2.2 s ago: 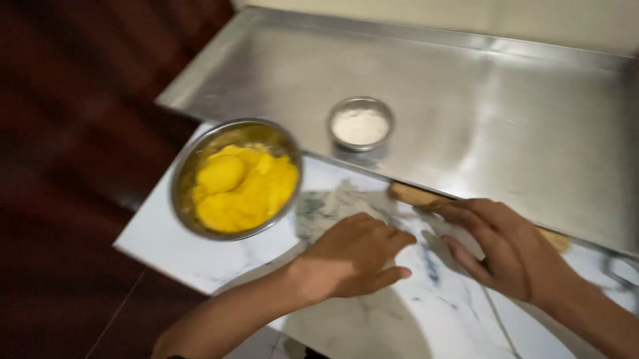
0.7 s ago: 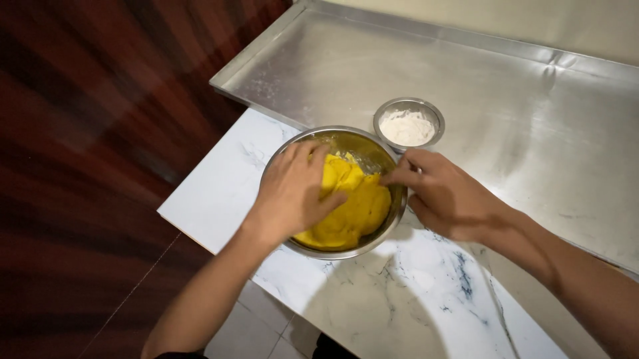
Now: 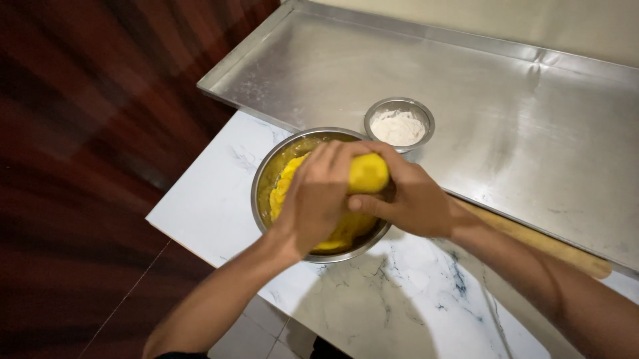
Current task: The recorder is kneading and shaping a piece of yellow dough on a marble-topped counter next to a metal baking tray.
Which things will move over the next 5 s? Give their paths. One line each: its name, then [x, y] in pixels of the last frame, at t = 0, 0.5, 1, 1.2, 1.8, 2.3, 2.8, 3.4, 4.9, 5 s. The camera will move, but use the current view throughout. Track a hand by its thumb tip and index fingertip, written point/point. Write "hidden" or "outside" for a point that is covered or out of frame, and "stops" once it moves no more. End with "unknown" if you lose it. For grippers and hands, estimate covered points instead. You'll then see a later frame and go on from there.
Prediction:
hand-sized ball of yellow dough: [364, 174] [468, 192] [497, 230] [508, 243] [498, 237] [513, 243] [487, 247] [541, 247] [577, 276] [581, 268]
left hand: [356, 187]/[362, 147] [476, 250]/[469, 163] [485, 249]/[478, 213] [496, 260]/[486, 226] [476, 257]/[469, 222] [496, 262]/[510, 214] [466, 251]/[478, 220] [482, 227]/[466, 176] [565, 286]/[552, 274] [566, 278]/[551, 268]
right hand: [352, 205]/[355, 152] [442, 197]/[446, 183] [474, 237]/[490, 203] [490, 231]/[500, 231] [476, 263]/[492, 226] [483, 246]/[488, 246] [461, 270]/[477, 229] [534, 240]/[517, 259] [580, 285]/[548, 299] [584, 275]/[547, 290]

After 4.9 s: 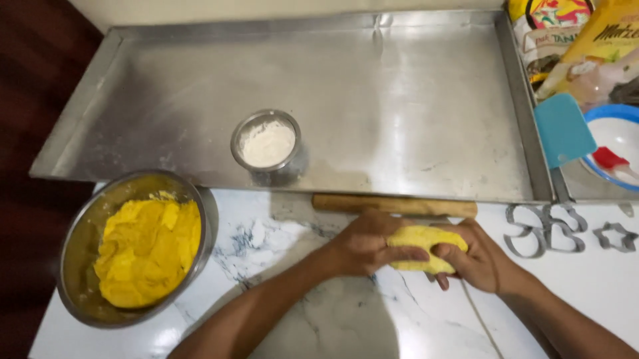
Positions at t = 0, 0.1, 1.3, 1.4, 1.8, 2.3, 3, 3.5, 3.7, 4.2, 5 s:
hand-sized ball of yellow dough: [426, 247] [427, 239] [401, 216] [404, 219] [418, 244] [425, 245] [413, 221] [424, 219] [426, 221] [437, 203] [428, 204]
left hand: [424, 257]/[420, 242] [424, 248]/[419, 235] [429, 222]/[421, 208] [416, 206]/[415, 208] [373, 174]/[443, 188] [395, 208]/[431, 227] [393, 190]/[407, 195] [406, 180]/[414, 205] [407, 174]/[407, 204] [453, 221]/[427, 190] [440, 232]/[428, 199]
right hand: [440, 246]/[428, 261] [440, 236]/[426, 254] [490, 184]/[464, 174] [452, 226]/[445, 178] [379, 277]/[397, 211] [416, 235]/[414, 232] [391, 261]/[420, 191] [418, 217]/[427, 208] [430, 214]/[427, 213] [454, 202]/[445, 198] [433, 206]/[434, 201]

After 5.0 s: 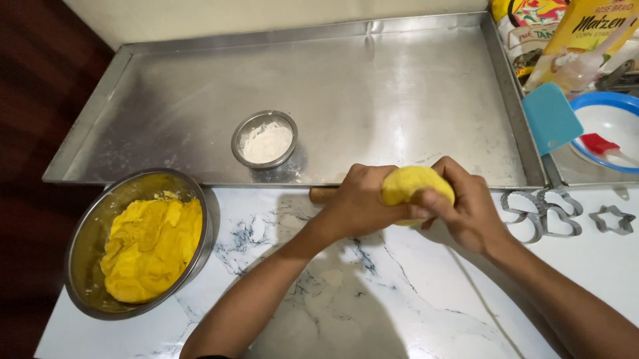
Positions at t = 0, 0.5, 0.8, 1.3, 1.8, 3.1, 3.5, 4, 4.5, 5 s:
large steel mixing bowl: [138, 243] [138, 243] [138, 243] [138, 243] [138, 243] [192, 272] [241, 285] stops
hand-sized ball of yellow dough: [416, 191] [422, 189] [422, 187] [423, 200] [417, 211] [314, 221] [245, 236] [253, 244] [254, 237] [254, 235]
left hand: [429, 217]/[417, 188] [431, 208]/[411, 192] [419, 191]/[408, 187] [438, 216]/[415, 198] [423, 220]/[403, 178] [264, 302]/[273, 263] [283, 310]/[269, 294] [266, 283]/[244, 226] [258, 258]/[240, 224] [260, 257]/[242, 224]
right hand: [421, 192]/[424, 190] [415, 187]/[427, 177] [431, 183]/[428, 180] [421, 184]/[431, 181] [416, 204]/[413, 195] [301, 222]/[312, 210] [256, 230]/[249, 222] [300, 292]/[289, 238] [305, 314]/[297, 249] [310, 306]/[304, 258]

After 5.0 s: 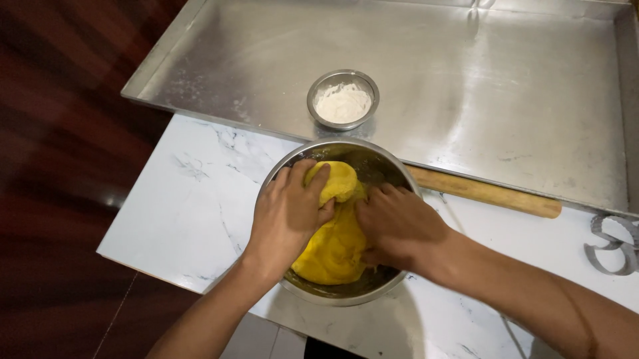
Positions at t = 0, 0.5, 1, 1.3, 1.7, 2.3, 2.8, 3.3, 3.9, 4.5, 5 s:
left hand: [333, 205]/[323, 169] [332, 204]/[319, 164] [330, 204]/[320, 164] [328, 202]/[320, 164] [329, 201]/[319, 164] [326, 204]/[319, 165] [323, 209]/[320, 166] [330, 217]/[324, 168] [326, 217]/[323, 168] [325, 217]/[323, 169] [331, 216]/[325, 169]
right hand: [370, 264]/[370, 219] [353, 275]/[351, 206] [357, 262]/[344, 214] [368, 253]/[366, 223] [376, 239]/[340, 217] [378, 241]/[347, 220] [380, 221]/[358, 191] [385, 176]/[377, 164] [385, 236]/[359, 174] [388, 207]/[368, 178] [388, 178]/[386, 151]

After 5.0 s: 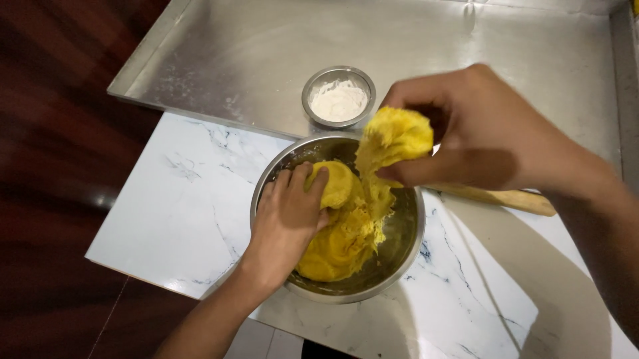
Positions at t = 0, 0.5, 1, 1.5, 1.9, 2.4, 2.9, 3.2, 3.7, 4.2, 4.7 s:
hand-sized ball of yellow dough: [332, 184] [328, 177] [334, 175] [331, 186] [318, 184] [343, 189] [347, 190] [343, 191] [346, 197] [348, 192] [353, 195]
left hand: [329, 216]/[322, 169] [316, 191]/[314, 171] [297, 171]/[317, 166] [317, 175]/[328, 168] [337, 192]/[325, 172] [350, 216]/[340, 177] [345, 206]/[344, 181] [353, 202]/[345, 183] [359, 211]/[345, 184] [348, 247]/[328, 156] [375, 242]/[347, 154]
right hand: [388, 179]/[386, 151] [391, 177]/[378, 141] [387, 138]/[359, 135] [355, 185]/[344, 148] [345, 224]/[338, 160] [351, 222]/[354, 167] [365, 204]/[369, 179] [359, 203]/[355, 168] [365, 210]/[367, 182] [371, 187]/[360, 162] [376, 188]/[368, 159]

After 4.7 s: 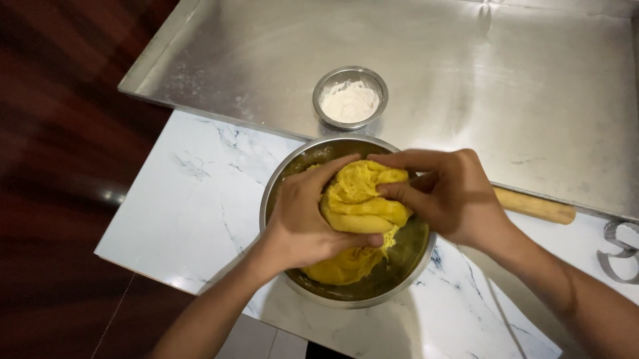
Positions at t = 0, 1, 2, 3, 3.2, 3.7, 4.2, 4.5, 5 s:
large steel mixing bowl: [347, 220] [347, 220] [347, 220] [347, 220] [347, 220] [350, 221] [281, 192] stops
hand-sized ball of yellow dough: [363, 196] [367, 190] [360, 175] [365, 185] [367, 192] [377, 171] [424, 169] [460, 199] [487, 212]
left hand: [385, 245]/[358, 155] [375, 207]/[350, 190] [349, 200]/[339, 169] [378, 224]/[346, 141] [365, 262]/[344, 147] [283, 180]/[286, 154] [218, 169]/[210, 146] [354, 199]/[323, 145] [496, 250]/[478, 188]
right hand: [386, 190]/[379, 161] [402, 203]/[396, 181] [382, 198]/[396, 167] [367, 234]/[356, 139] [370, 225]/[369, 161] [369, 209]/[362, 155] [421, 191]/[413, 157] [447, 223]/[447, 180] [493, 238]/[485, 201]

